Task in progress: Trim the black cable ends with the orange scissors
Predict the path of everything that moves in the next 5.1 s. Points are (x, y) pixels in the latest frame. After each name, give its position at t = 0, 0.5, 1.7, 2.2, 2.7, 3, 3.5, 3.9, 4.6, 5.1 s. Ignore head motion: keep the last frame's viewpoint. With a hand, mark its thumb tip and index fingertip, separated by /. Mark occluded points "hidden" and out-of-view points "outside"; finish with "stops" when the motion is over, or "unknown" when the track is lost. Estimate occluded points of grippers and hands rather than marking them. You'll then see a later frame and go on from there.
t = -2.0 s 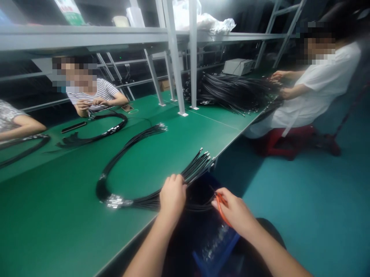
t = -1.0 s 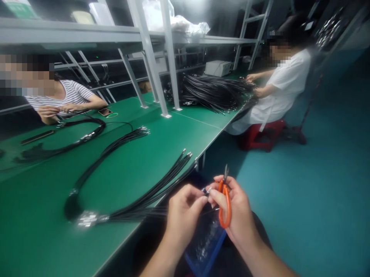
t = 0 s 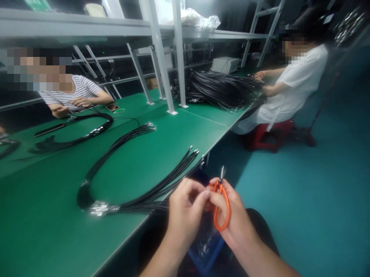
orange scissors: (221, 200) (222, 198) (215, 190) (208, 197) (218, 204) (214, 224) (212, 219) (218, 218) (216, 217) (239, 214)
bundle of black cables: (114, 209) (109, 212) (102, 212) (101, 212) (103, 210) (100, 211) (108, 206) (109, 206) (113, 205) (114, 207)
left hand: (260, 193)/(258, 198) (255, 190)/(253, 195) (250, 196)/(250, 200) (250, 195)/(247, 200) (245, 192)/(243, 195) (242, 190)/(241, 191) (247, 194)/(246, 194) (247, 192)/(246, 192) (247, 193)/(249, 195) (251, 195)/(256, 195)
right hand: (260, 192)/(266, 184) (260, 191)/(264, 182) (255, 182)/(260, 175) (252, 188)/(258, 176) (260, 197)/(264, 183) (249, 224)/(251, 211) (243, 211)/(253, 207) (253, 210)/(257, 210) (251, 212)/(256, 211) (273, 202)/(277, 200)

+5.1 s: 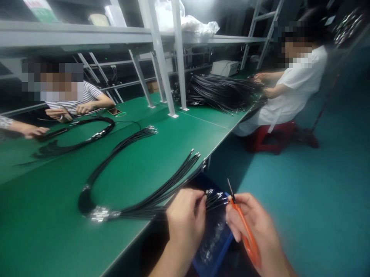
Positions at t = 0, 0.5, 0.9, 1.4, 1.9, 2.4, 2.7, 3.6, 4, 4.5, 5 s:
orange scissors: (242, 220) (244, 231) (215, 229) (225, 211) (225, 202) (224, 204) (215, 210) (214, 205) (213, 202) (214, 201) (204, 209)
bundle of black cables: (116, 213) (100, 223) (40, 264) (64, 245) (108, 219) (109, 218) (102, 223) (94, 226) (97, 223) stops
left hand: (254, 201)/(259, 200) (264, 207)/(266, 210) (229, 195)/(230, 196) (244, 187)/(246, 183) (262, 204)/(262, 209) (259, 207)/(261, 212) (259, 205)/(256, 204) (246, 200)/(251, 194) (249, 204)/(252, 206) (249, 204)/(248, 210) (250, 205)/(251, 208)
right hand: (277, 208)/(281, 206) (282, 213)/(282, 213) (256, 202)/(260, 195) (267, 195)/(273, 186) (266, 192)/(274, 182) (265, 196)/(271, 188) (259, 199)/(266, 191) (257, 195)/(262, 187) (257, 195)/(261, 186) (258, 193)/(265, 184) (252, 199)/(258, 190)

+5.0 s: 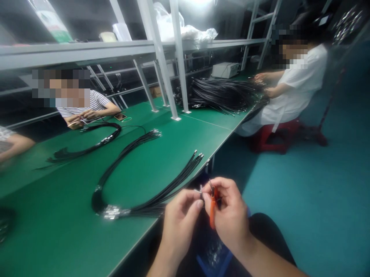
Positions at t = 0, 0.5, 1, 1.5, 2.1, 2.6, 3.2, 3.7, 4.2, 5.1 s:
orange scissors: (213, 205) (222, 224) (220, 223) (221, 222) (224, 230) (226, 232) (241, 213) (222, 204) (242, 189) (231, 198)
bundle of black cables: (125, 212) (122, 213) (125, 211) (129, 208) (129, 209) (132, 208) (122, 218) (124, 214) (144, 203) (140, 205)
left hand: (254, 201)/(255, 204) (246, 193)/(248, 195) (249, 197)/(251, 201) (251, 197)/(253, 200) (251, 197)/(254, 199) (252, 195)/(255, 196) (267, 200)/(267, 205) (236, 183)/(239, 184) (270, 192)/(271, 195) (269, 193)/(268, 197)
right hand: (256, 196)/(262, 187) (257, 219)/(260, 208) (254, 215)/(255, 216) (254, 214)/(257, 217) (254, 220)/(259, 217) (259, 226)/(262, 221) (273, 198)/(279, 190) (263, 189)/(268, 188) (280, 185)/(287, 176) (270, 193)/(276, 185)

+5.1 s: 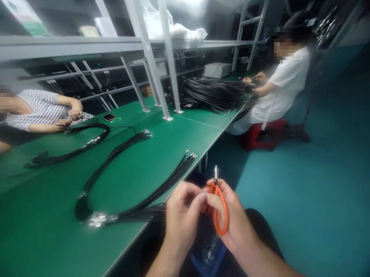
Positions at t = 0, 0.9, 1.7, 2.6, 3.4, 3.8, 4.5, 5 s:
orange scissors: (219, 202) (216, 205) (209, 199) (214, 226) (208, 229) (209, 227) (214, 232) (217, 230)
bundle of black cables: (113, 219) (100, 227) (99, 225) (95, 225) (99, 223) (102, 222) (107, 220) (110, 218)
left hand: (257, 195)/(256, 199) (246, 197)/(252, 193) (248, 202)/(247, 207) (240, 198)/(238, 202) (242, 200)/(242, 201) (243, 199)/(243, 200) (244, 199)/(248, 200) (245, 197)/(249, 197)
right hand: (257, 195)/(263, 186) (254, 193)/(260, 184) (247, 191)/(256, 179) (250, 220)/(256, 201) (239, 224)/(244, 216) (241, 221)/(247, 218) (245, 225)/(249, 217) (250, 226)/(254, 222)

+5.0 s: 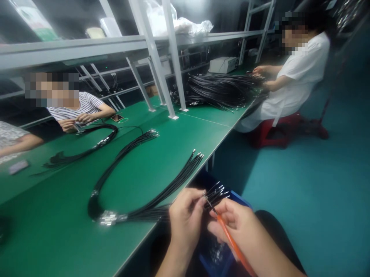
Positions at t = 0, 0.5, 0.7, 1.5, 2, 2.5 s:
orange scissors: (227, 232) (236, 209) (232, 206) (230, 209) (238, 229) (235, 222)
bundle of black cables: (123, 218) (127, 218) (129, 218) (129, 218) (116, 224) (116, 223)
left hand: (255, 198)/(259, 199) (262, 199)/(263, 203) (263, 199)/(263, 204) (261, 200)/(261, 207) (255, 200)/(251, 204) (258, 202)/(253, 207)
right hand: (261, 230)/(265, 226) (270, 197)/(278, 186) (265, 193)/(274, 183) (265, 195)/(273, 186) (274, 241)/(266, 223) (267, 227)/(263, 215)

